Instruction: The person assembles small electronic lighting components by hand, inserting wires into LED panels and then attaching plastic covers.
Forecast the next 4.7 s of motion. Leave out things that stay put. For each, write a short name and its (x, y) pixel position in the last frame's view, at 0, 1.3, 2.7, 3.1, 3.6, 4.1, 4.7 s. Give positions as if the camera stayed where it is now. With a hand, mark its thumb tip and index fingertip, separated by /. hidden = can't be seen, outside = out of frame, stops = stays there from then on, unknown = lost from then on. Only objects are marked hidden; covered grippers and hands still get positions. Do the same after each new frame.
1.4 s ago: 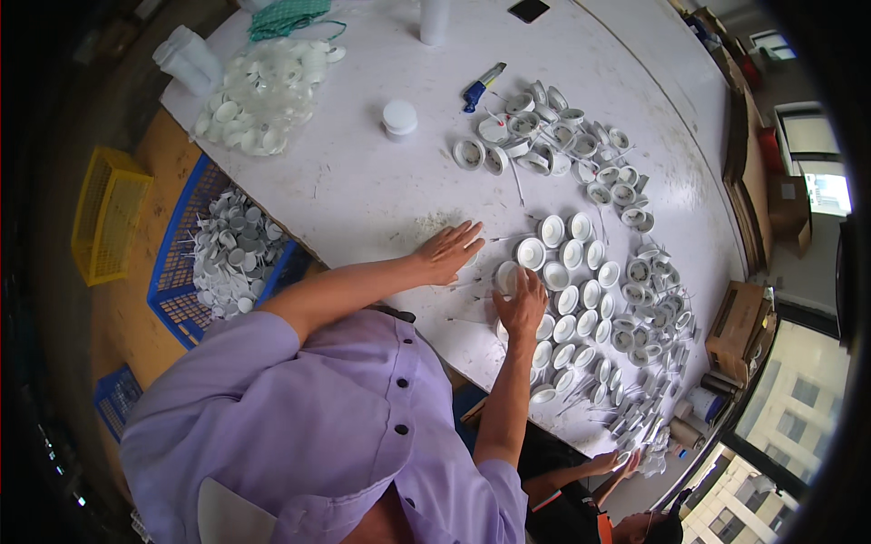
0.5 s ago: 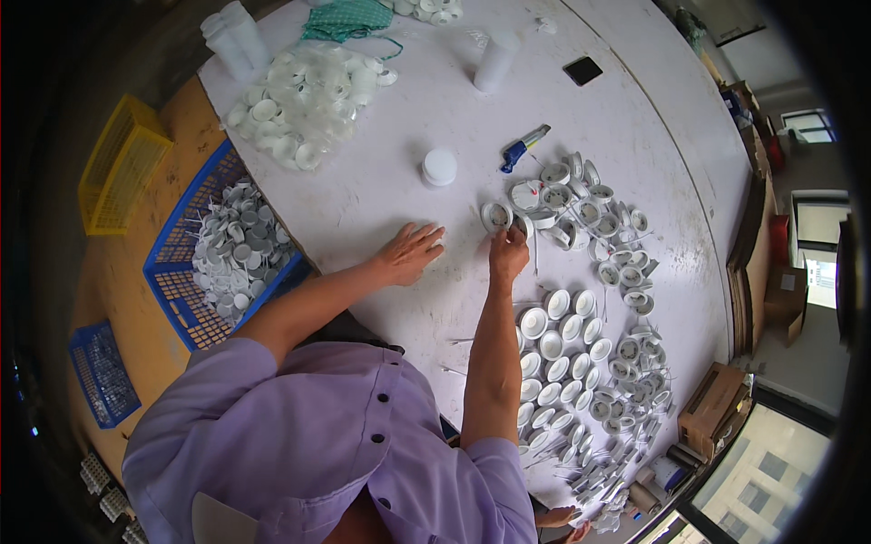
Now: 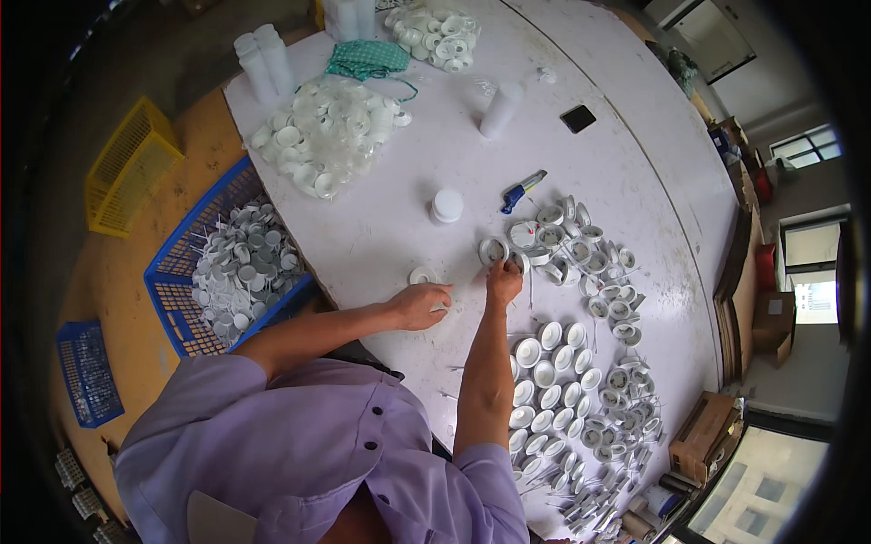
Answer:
white round LED housing with wire: (519, 262) (469, 347) (398, 311) (372, 289) (384, 288) (413, 308) (429, 325)
white plastic reflector cover: (422, 277) (422, 277) (422, 277) (423, 279) (420, 287) (413, 306) (429, 324)
left hand: (437, 307)/(440, 300) (448, 360)/(461, 345) (383, 313)/(380, 306) (364, 293)/(365, 295) (376, 290)/(379, 291) (400, 310)/(407, 310) (416, 324)/(422, 324)
right hand: (498, 259)/(497, 264) (468, 362)/(485, 336) (400, 312)/(408, 306) (416, 290)/(440, 270) (410, 302)/(434, 274) (412, 322)/(442, 295) (439, 329)/(444, 326)

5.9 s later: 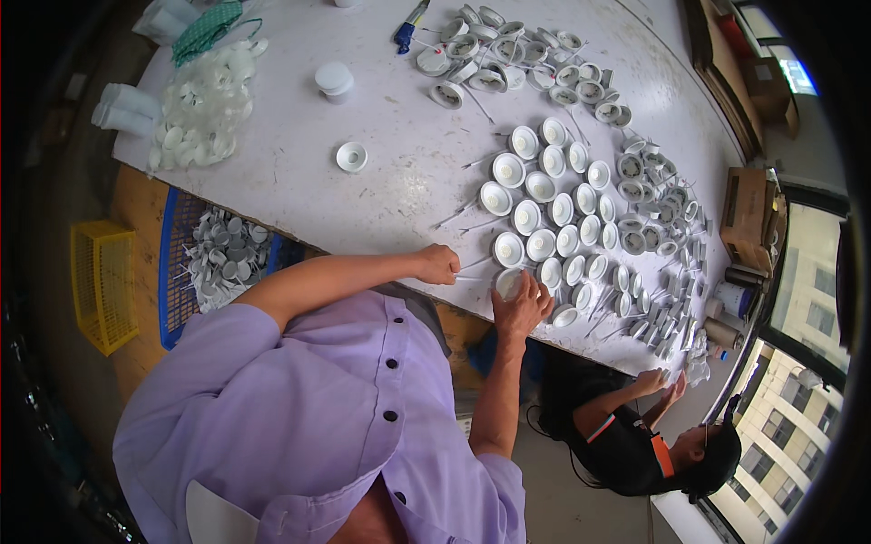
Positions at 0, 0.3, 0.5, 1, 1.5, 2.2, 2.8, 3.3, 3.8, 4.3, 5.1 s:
white round LED housing with wire: (510, 286) (517, 283) (501, 240) hidden hidden hidden hidden hidden hidden hidden hidden
white round LED housing with wire: (446, 95) (446, 95) (446, 95) (450, 111) (383, 193) (309, 232) (307, 205) (335, 189) (369, 200) (437, 238) (468, 233)
white plastic reflector cover: (510, 286) (517, 283) (501, 240) hidden hidden hidden hidden hidden hidden hidden hidden
white plastic reflector cover: (351, 156) (351, 156) (351, 156) (351, 156) (351, 156) (354, 157) (357, 154) (343, 190) (373, 201) (437, 239) (468, 233)
left hand: (451, 284)/(452, 275) (443, 272)/(443, 263) (422, 254)/(422, 247) (373, 205)/(374, 185) (385, 220)/(401, 201) (321, 238)/(327, 234) (324, 218)/(329, 222) (354, 209)/(356, 211) (372, 209)/(380, 214) (431, 242)/(426, 248) (417, 244)/(413, 239)
right hand: (497, 294)/(527, 272) (502, 293)/(531, 271) (489, 229)/(509, 214) (471, 118)/(480, 114) (416, 181)/(417, 171) (365, 171)/(373, 141) (365, 173)/(375, 142) (359, 215)/(362, 168) (399, 201)/(404, 193) (435, 259)/(458, 219) (478, 175)/(494, 167)

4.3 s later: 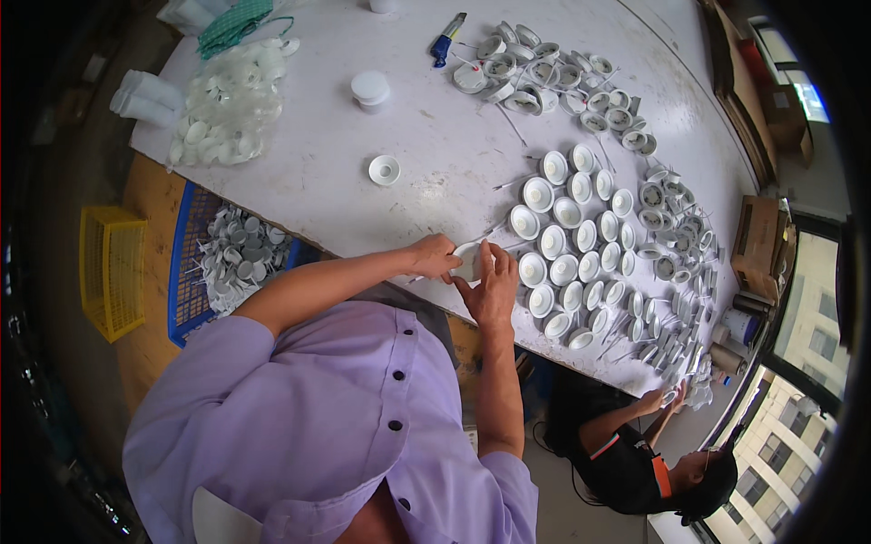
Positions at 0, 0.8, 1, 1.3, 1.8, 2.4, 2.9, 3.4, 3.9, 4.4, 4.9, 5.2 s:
white round LED housing with wire: (470, 261) (500, 259) (500, 259) (500, 259) hidden hidden hidden hidden hidden hidden hidden hidden
white round LED housing with wire: (523, 102) (523, 102) (523, 102) (518, 103) (437, 176) (411, 211) (394, 216) (376, 215) (342, 215) (331, 211) (360, 203) (372, 207)
white plastic reflector cover: (470, 261) (500, 259) (500, 259) (500, 259) hidden hidden hidden hidden hidden hidden hidden hidden
white plastic reflector cover: (384, 170) (384, 170) (384, 170) (384, 170) (384, 170) (384, 170) (384, 170) (384, 170) (384, 170) (392, 169) (376, 203) (384, 206)
left hand: (459, 261)/(453, 266) (443, 261)/(439, 256) (422, 256)/(419, 249) (405, 248)/(403, 241) (444, 207)/(441, 158) (421, 219)/(425, 225) (406, 220)/(408, 231) (393, 223)/(392, 226) (350, 224)/(363, 230) (343, 222)/(356, 225) (371, 212)/(384, 214) (382, 216)/(392, 219)
right hand: (462, 279)/(489, 242) (510, 198)/(525, 191) (515, 115)/(516, 131) (510, 105)/(513, 124) (475, 196)/(467, 211) (441, 220)/(438, 220) (427, 225)/(429, 236) (409, 225)/(410, 234) (402, 195)/(420, 166) (400, 186)/(414, 154) (389, 225)/(400, 179) (388, 223)/(410, 181)

